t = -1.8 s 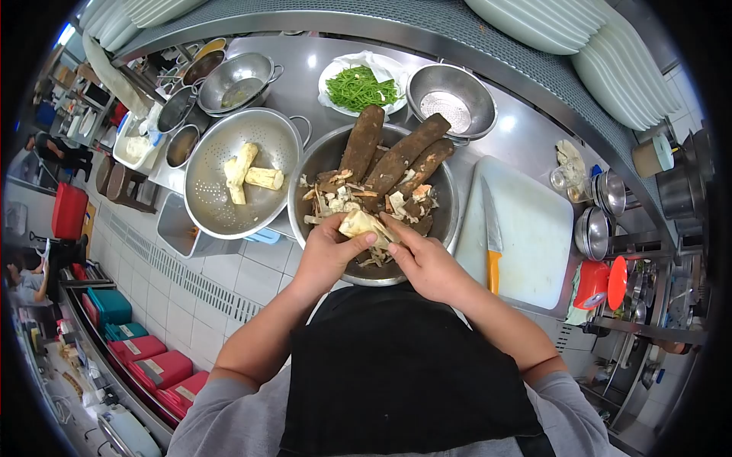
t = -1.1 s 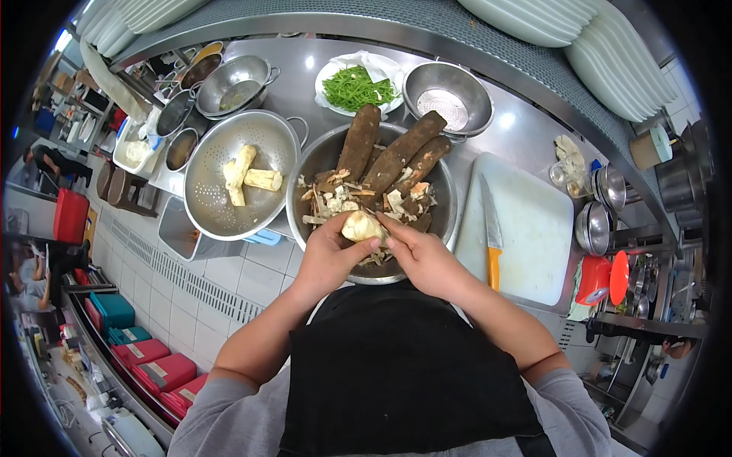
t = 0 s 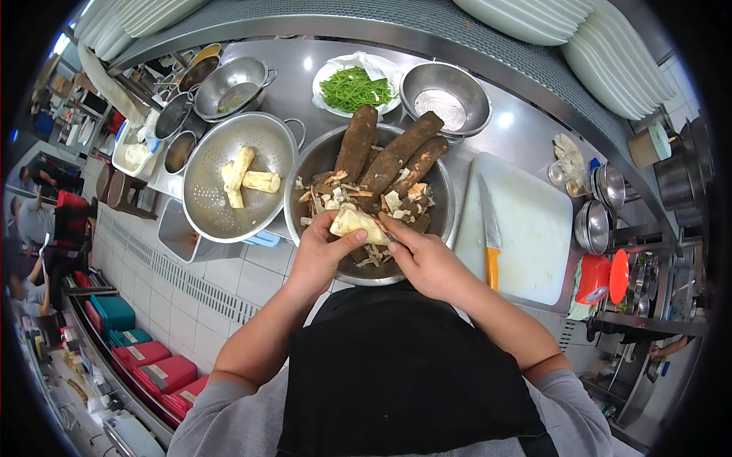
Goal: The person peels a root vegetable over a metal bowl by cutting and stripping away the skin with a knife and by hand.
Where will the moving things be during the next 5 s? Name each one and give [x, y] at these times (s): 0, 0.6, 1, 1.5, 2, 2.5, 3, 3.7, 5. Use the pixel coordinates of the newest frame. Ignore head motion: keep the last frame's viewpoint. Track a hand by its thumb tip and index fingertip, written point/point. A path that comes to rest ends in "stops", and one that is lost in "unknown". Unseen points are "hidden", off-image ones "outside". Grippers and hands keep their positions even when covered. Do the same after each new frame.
small black-handled knife: hidden hidden [426, 254] [395, 235] [410, 249] [424, 263] [399, 243] [424, 260] hidden
left hand: [363, 232]/[358, 216] [369, 234]/[360, 214] [359, 237]/[357, 210] [355, 228]/[351, 204] [367, 218]/[357, 203] [358, 225]/[357, 210] [358, 213]/[353, 198] [361, 217]/[357, 203] [346, 202]/[353, 197]
right hand: [393, 245]/[385, 213] [385, 239]/[377, 208] [399, 229]/[386, 226] [397, 246]/[390, 219] [389, 237]/[383, 218] [399, 241]/[383, 238] [399, 252]/[396, 224] [400, 241]/[386, 240] [392, 236]/[391, 225]

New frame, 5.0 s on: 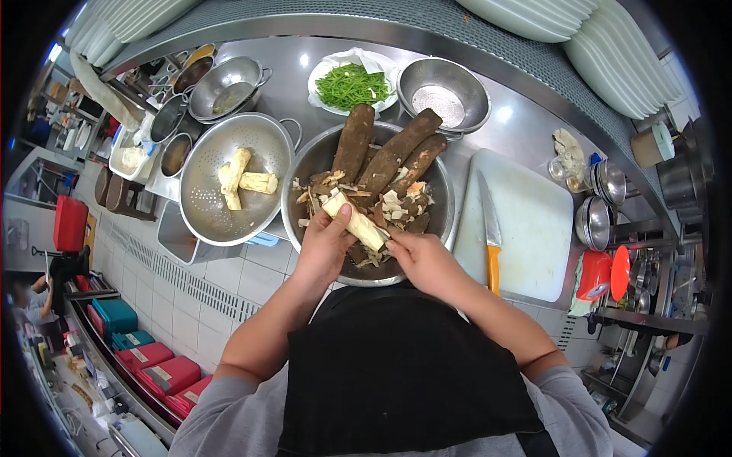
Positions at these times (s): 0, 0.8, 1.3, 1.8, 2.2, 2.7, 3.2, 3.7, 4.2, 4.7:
pale partly peeled cassava piece: [355, 222] [348, 224] [351, 233] [354, 229] [358, 228] [359, 232] [363, 238] [357, 231] [351, 217] [352, 221]
small black-handled knife: hidden [383, 258] [380, 256] [389, 253] [381, 261] [388, 252] [382, 256] [387, 246] [389, 235] [392, 223]
left hand: [344, 204]/[351, 198] [320, 202]/[341, 188] [321, 197]/[353, 197] [332, 193]/[372, 210] [335, 189]/[373, 202] [340, 195]/[371, 200] [348, 202]/[377, 207] [337, 194]/[365, 195] [318, 193]/[340, 182] [331, 189]/[362, 196]
right hand: [391, 238]/[390, 226] [387, 267]/[382, 231] [382, 262]/[374, 240] [393, 253]/[395, 247] [379, 271]/[386, 261] [392, 244]/[399, 250] [378, 263]/[386, 262] [388, 243]/[386, 256] [377, 249]/[367, 226] [392, 231]/[377, 223]

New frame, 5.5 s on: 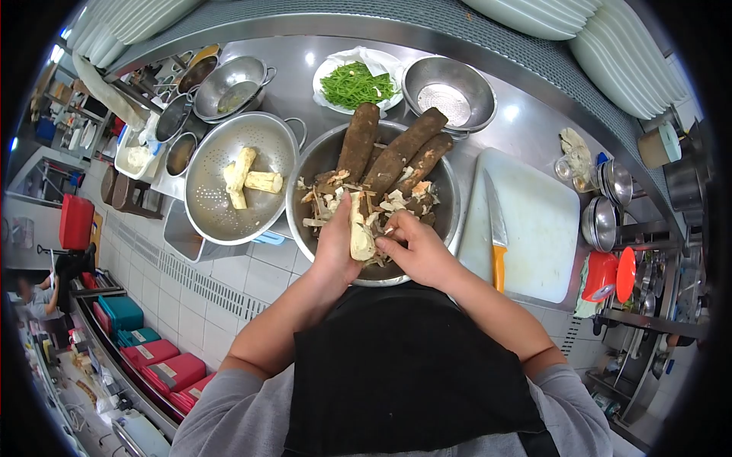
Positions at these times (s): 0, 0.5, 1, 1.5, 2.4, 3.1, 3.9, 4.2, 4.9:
pale partly peeled cassava piece: [361, 227] [364, 236] [364, 231] [366, 242] [357, 246] [354, 244] [358, 251] [359, 250] [372, 222]
small black-handled knife: [388, 234] [403, 240] [380, 235] [419, 230] hidden [386, 229] [378, 235] [401, 216] [396, 196]
left hand: [345, 191]/[375, 193] [354, 199]/[376, 211] [348, 197]/[374, 199] [349, 207]/[378, 221] [344, 213]/[372, 221] [344, 210]/[371, 223] [342, 214]/[373, 225] [347, 216]/[377, 227] [357, 198]/[380, 202]
right hand: [377, 241]/[386, 233] [389, 211]/[386, 224] [377, 242]/[385, 234] [406, 206]/[410, 215] [391, 218]/[403, 216] [377, 230]/[386, 219] [377, 241]/[390, 235] [405, 211]/[414, 210] [399, 207]/[407, 208]

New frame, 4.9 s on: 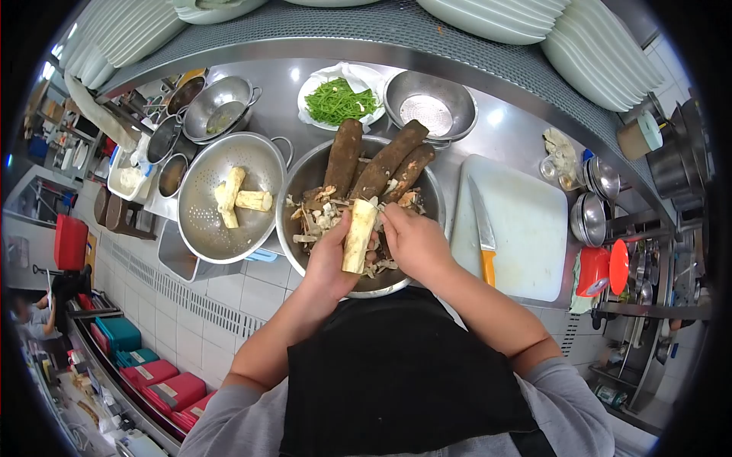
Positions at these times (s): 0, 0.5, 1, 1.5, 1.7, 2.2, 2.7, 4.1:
pale partly peeled cassava piece: [359, 235] [356, 212] [356, 202] [357, 202] [353, 197] [348, 200] [351, 202] [356, 203]
small black-handled knife: [381, 209] [379, 201] [376, 192] [374, 183] [354, 233] hidden hidden [376, 177]
left hand: [343, 212]/[366, 216] [340, 191]/[363, 193] [338, 182]/[361, 182] [342, 182]/[366, 183] [338, 176]/[360, 177] [331, 175]/[354, 176] [335, 181]/[358, 185] [345, 180]/[364, 186]
right hand: [384, 219]/[392, 219] [368, 243]/[372, 241] [380, 201]/[386, 197] [381, 187]/[387, 183] [362, 242]/[368, 235] [364, 224]/[371, 221] [370, 214]/[379, 213] [381, 182]/[387, 181]

